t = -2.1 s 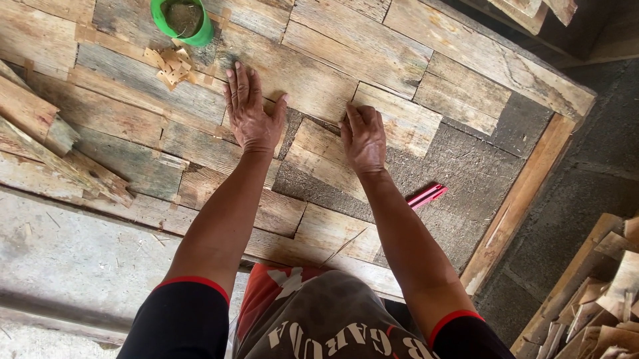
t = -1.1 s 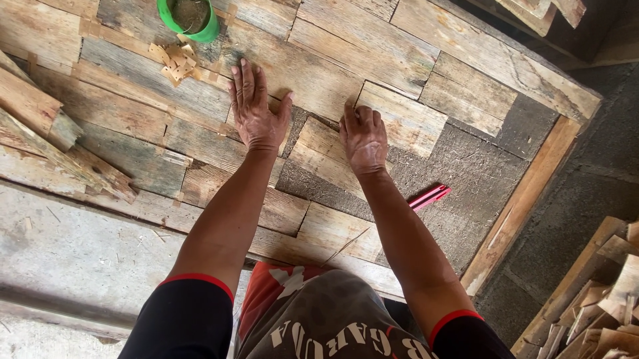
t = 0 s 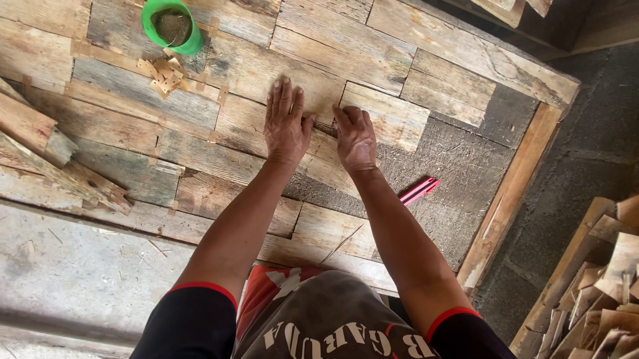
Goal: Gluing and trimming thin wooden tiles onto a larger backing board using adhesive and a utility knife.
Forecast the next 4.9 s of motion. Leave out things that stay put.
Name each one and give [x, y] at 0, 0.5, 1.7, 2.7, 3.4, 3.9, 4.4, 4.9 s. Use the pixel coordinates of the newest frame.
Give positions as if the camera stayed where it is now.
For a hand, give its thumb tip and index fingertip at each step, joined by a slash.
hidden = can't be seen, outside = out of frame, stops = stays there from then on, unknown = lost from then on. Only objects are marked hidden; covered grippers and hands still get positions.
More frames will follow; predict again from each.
left hand: [315, 111]/[300, 82] [316, 105]/[303, 79] [342, 113]/[304, 78] [341, 115]/[305, 77] [349, 105]/[320, 75] [376, 111]/[368, 73] stops
right hand: [340, 118]/[336, 107] [386, 131]/[423, 112] [372, 134]/[424, 124] [372, 133]/[425, 125] [373, 135]/[423, 125] [379, 134]/[423, 123] [397, 121]/[432, 108] [448, 86]/[474, 71]

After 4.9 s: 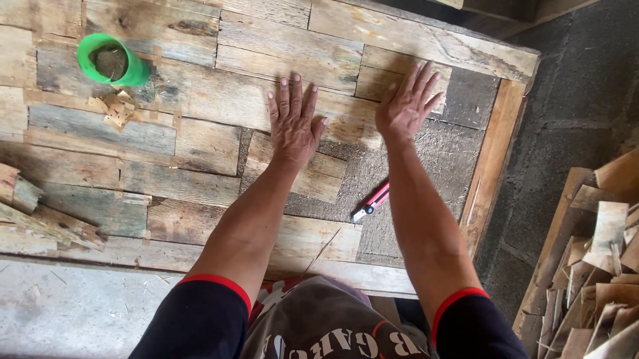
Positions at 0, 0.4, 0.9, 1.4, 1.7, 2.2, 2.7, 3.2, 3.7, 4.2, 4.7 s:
red utility knife: [376, 199] [376, 199] [376, 199] [376, 199] [390, 203] [419, 216] [413, 238] stops
tan rectangular wooden tile with dark smudge: [308, 174] [308, 174] [308, 174] [308, 174] [308, 174] [308, 174] [308, 174] [282, 177] [279, 168] stops
left hand: [327, 117]/[313, 83] [326, 116]/[313, 82] [325, 116]/[311, 82] [321, 117]/[303, 84] [315, 113]/[290, 80] [215, 175]/[193, 151] [226, 210]/[215, 191] [227, 204]/[223, 182] [225, 198]/[227, 179] [229, 198]/[229, 176] [224, 196]/[230, 178]
right hand: [394, 82]/[418, 62] [387, 62]/[414, 41] [381, 62]/[410, 41] [386, 161]/[429, 146] [365, 213]/[413, 192] [405, 216]/[433, 205] [333, 220]/[345, 198] [309, 217]/[325, 193] [308, 203]/[323, 180] stops

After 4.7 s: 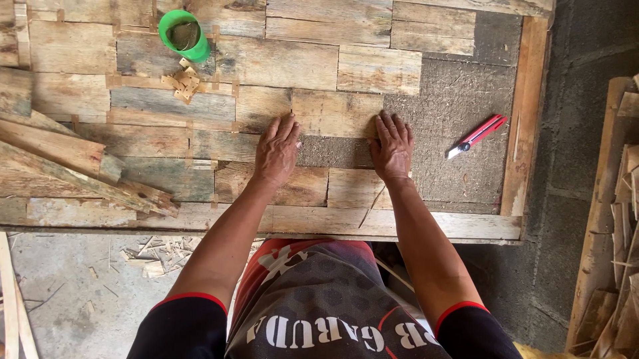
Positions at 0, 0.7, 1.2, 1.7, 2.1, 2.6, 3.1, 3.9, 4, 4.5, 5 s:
tan rectangular wooden tile with dark smudge: [336, 114] [339, 115] [345, 116] [345, 116] [345, 116] [347, 119] [351, 125] [362, 138] [360, 141] [334, 124] [337, 114]
left hand: [292, 141]/[296, 122] [291, 143]/[295, 122] [280, 155]/[268, 130] [285, 156]/[274, 131] [276, 163]/[292, 132] [298, 150]/[308, 126] [306, 150]/[309, 126] [314, 123]/[313, 124] [313, 127]/[312, 128] [305, 141]/[316, 135] [318, 140]/[311, 127]
right hand: [370, 136]/[379, 114] [373, 139]/[386, 112] [404, 162]/[426, 142] [381, 167]/[400, 144] [366, 157]/[387, 129] [391, 133]/[401, 118] [395, 128]/[397, 126] [408, 131]/[402, 137] [407, 133]/[401, 140] [378, 146]/[373, 151] [370, 149]/[372, 139]

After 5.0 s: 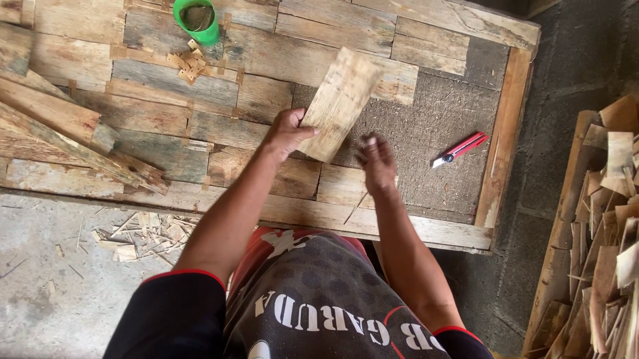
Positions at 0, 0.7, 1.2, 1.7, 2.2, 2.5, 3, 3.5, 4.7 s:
tan rectangular wooden tile with dark smudge: [338, 105] [341, 124] [342, 114] [341, 112] [340, 111] stops
left hand: [318, 127]/[312, 115] [301, 101]/[302, 93] [280, 119]/[294, 109] [285, 120]/[299, 111] [283, 121]/[298, 107] [292, 127]/[292, 113] [286, 120]/[296, 103] [287, 124]/[299, 102] [302, 150]/[282, 117]
right hand: [366, 141]/[367, 133] [384, 121]/[382, 122] [383, 116]/[380, 119] [381, 115]/[380, 117] [378, 116]/[383, 116] [382, 117]/[382, 114] [381, 115]/[382, 112] [369, 124]/[381, 109] [352, 134]/[373, 114]

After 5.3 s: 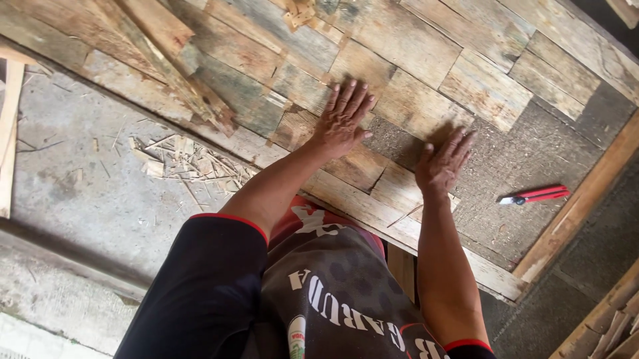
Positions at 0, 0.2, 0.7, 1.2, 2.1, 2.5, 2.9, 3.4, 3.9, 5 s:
red utility knife: [536, 195] [536, 195] [540, 201] [543, 196] [470, 176] [457, 154] [450, 151] [448, 151] [441, 160] [457, 148]
left hand: [374, 132]/[373, 93] [376, 133]/[373, 92] [440, 148]/[460, 113] [461, 143]/[481, 107] [459, 152]/[478, 106] [454, 149]/[470, 125] [453, 144]/[468, 124] [444, 127]/[466, 125] [456, 136]/[468, 124] [459, 142]/[464, 127]
right hand: [433, 140]/[467, 128] [459, 152]/[494, 145] [518, 206]/[554, 209] [547, 209]/[547, 188] [479, 190]/[490, 177] [465, 173]/[478, 152] [456, 168]/[468, 149] [453, 175]/[465, 149] [445, 189]/[458, 159] [467, 161]/[473, 145]

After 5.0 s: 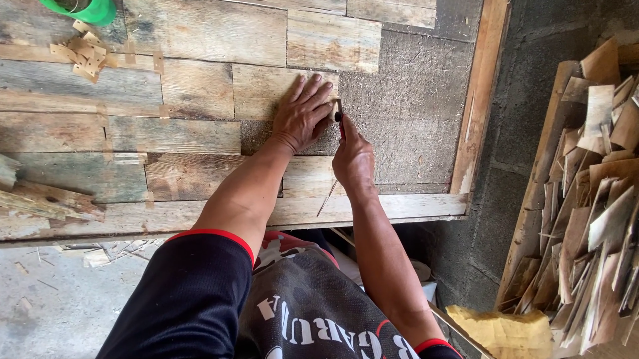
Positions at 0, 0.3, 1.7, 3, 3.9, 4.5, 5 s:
red utility knife: [340, 121] [340, 121] [346, 121] [345, 144] [342, 123] [341, 132] [355, 135]
left hand: [335, 119]/[333, 102] [335, 117]/[332, 103] [336, 116]/[332, 104] [333, 117]/[330, 108] [323, 109]/[333, 108] [335, 115]/[332, 107] [334, 115]/[332, 108]
right hand: [348, 134]/[346, 117] [349, 134]/[345, 117] [355, 137]/[351, 117] [353, 156]/[347, 139] [347, 138]/[349, 117] [358, 153]/[348, 126] [358, 149]/[356, 130]

